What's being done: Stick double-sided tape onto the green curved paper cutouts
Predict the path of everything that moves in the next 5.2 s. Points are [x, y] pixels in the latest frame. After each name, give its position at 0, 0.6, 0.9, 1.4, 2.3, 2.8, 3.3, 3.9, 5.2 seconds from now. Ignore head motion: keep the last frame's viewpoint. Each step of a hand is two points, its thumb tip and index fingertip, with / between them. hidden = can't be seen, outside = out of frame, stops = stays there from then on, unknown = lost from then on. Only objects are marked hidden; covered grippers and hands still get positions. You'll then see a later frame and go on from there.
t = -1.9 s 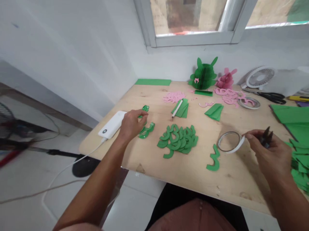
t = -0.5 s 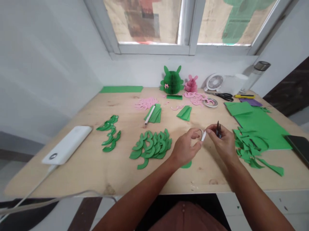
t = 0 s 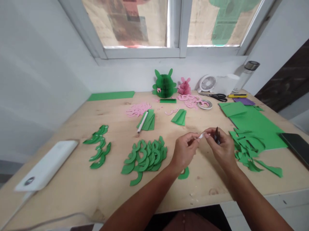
white double-sided tape roll: [197, 138] [197, 138] [196, 139] [195, 140] [192, 142] [193, 142] [194, 139] [190, 137] [192, 139]
blue-handled thread snips: [217, 136] [214, 140] [214, 141] [214, 143] [214, 148] [210, 147] [211, 142] [199, 138] [201, 139]
left hand: [199, 140]/[202, 139] [198, 141]/[199, 142] [198, 141]/[197, 145] [200, 142]/[198, 143] [198, 141]/[198, 139] [195, 143]/[199, 143] [195, 140]/[197, 142] [192, 137]/[192, 139] [195, 140]/[193, 142]
right hand: [205, 135]/[205, 134] [204, 135]/[201, 134] [204, 136]/[200, 136] [204, 139]/[200, 139] [204, 143]/[201, 142] [200, 144]/[198, 142] [202, 137]/[200, 131] [200, 139]/[190, 136] [198, 141]/[194, 141]

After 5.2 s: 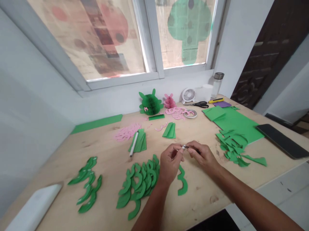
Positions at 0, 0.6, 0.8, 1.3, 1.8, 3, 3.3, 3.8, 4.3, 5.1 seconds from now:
white double-sided tape roll: [182, 150] [182, 150] [182, 149] [183, 148] [183, 148] [183, 149] [183, 148] [183, 149] [178, 142] [185, 150]
blue-handled thread snips: [190, 148] [190, 148] [191, 147] [191, 149] [191, 149] [191, 149] [191, 148] [192, 146] [198, 140] [201, 137]
left hand: [184, 150]/[184, 152] [184, 150]/[184, 153] [184, 150]/[184, 153] [185, 150]/[185, 153] [185, 151]/[184, 155] [185, 151]/[185, 156] [185, 151]/[185, 155] [185, 151]/[186, 154] [182, 143]/[182, 141] [200, 157]/[199, 157]
right hand: [188, 150]/[185, 151] [188, 150]/[186, 151] [187, 150]/[186, 148] [187, 152]/[184, 150] [187, 152]/[184, 150] [187, 152]/[184, 151] [187, 152]/[184, 151] [188, 150]/[186, 149] [195, 143]/[194, 140] [199, 140]/[198, 136]

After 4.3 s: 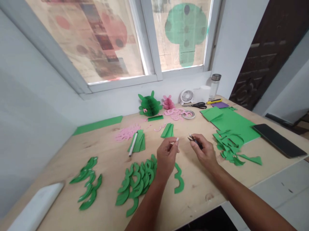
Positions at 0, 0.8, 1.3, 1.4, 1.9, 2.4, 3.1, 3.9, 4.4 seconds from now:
white double-sided tape roll: [175, 142] [182, 149] [183, 148] [183, 148] [184, 145] [186, 145] [185, 152] [182, 151] [182, 151]
blue-handled thread snips: [194, 140] [197, 137] [197, 135] [197, 135] [196, 136] [197, 135] [194, 140] [182, 154] [181, 155]
left hand: [178, 142]/[179, 141] [197, 157]/[196, 156] [197, 157]/[197, 156] [196, 156]/[197, 155] [193, 153]/[192, 152] [192, 151]/[189, 150] [183, 156]/[185, 156] [173, 153]/[174, 155] [174, 152]/[174, 157]
right hand: [191, 143]/[190, 139] [195, 140]/[194, 136] [195, 139]/[195, 135] [195, 139]/[195, 135] [195, 140]/[194, 135] [195, 139]/[194, 135] [191, 143]/[191, 138] [180, 157]/[178, 151] [179, 158]/[178, 153]

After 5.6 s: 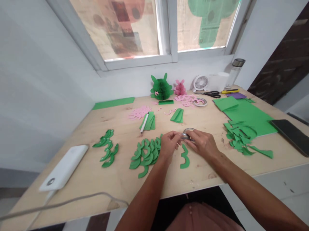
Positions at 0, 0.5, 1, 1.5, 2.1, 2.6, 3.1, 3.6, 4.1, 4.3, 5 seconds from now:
small white piece of tape: hidden hidden [179, 135] [180, 135] [181, 136] [181, 136] [182, 137] [187, 140] [187, 140] [187, 140] hidden
left hand: [181, 135]/[183, 137] [182, 136]/[182, 137] [180, 135]/[179, 137] [180, 135]/[180, 137] [181, 136]/[182, 138] [182, 136]/[182, 139] [183, 137]/[183, 139] [188, 140]/[187, 142] [188, 141]/[188, 143] [189, 140]/[188, 143] [187, 152]/[185, 153]
right hand: [186, 141]/[186, 136] [185, 141]/[186, 136] [187, 138]/[187, 134] [188, 137]/[189, 135] [188, 137]/[188, 133] [193, 135]/[191, 134] [193, 140]/[190, 139] [191, 143]/[188, 141] [191, 142]/[188, 142] [191, 142]/[189, 143] [195, 139]/[193, 140]

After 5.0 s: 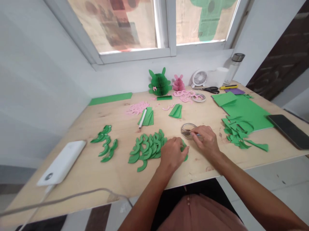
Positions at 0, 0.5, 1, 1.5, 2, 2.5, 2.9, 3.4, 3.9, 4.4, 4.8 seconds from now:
green wavy paper cutout: [184, 150] [184, 147] [185, 146] [183, 144] [180, 142] [181, 143] [180, 146] stops
small white piece of tape: hidden hidden hidden hidden [186, 137] [183, 141] stops
left hand: [185, 147]/[183, 147] [186, 149]/[182, 147] [185, 148]/[183, 146] [181, 147]/[182, 149] [177, 144]/[179, 146] [178, 145]/[180, 144] [181, 145]/[183, 140] [182, 144]/[181, 142] [182, 144]/[181, 144] stops
right hand: [193, 133]/[191, 134] [193, 135]/[191, 136] [192, 135]/[190, 136] [192, 135]/[190, 136] [189, 137]/[188, 138] [186, 143]/[184, 144] [185, 146]/[182, 146] [187, 141]/[186, 144] [186, 143]/[185, 145] stops

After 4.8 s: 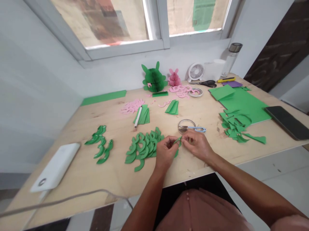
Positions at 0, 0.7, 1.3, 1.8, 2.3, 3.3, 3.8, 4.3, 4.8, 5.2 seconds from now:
right hand: [183, 141]/[183, 143] [183, 141]/[182, 144] [183, 141]/[182, 143] [182, 141]/[182, 143] [183, 140]/[181, 141] [182, 140]/[181, 142] [182, 140]/[182, 142] [183, 141]/[184, 142] [186, 135]/[185, 137] [183, 135]/[181, 135]

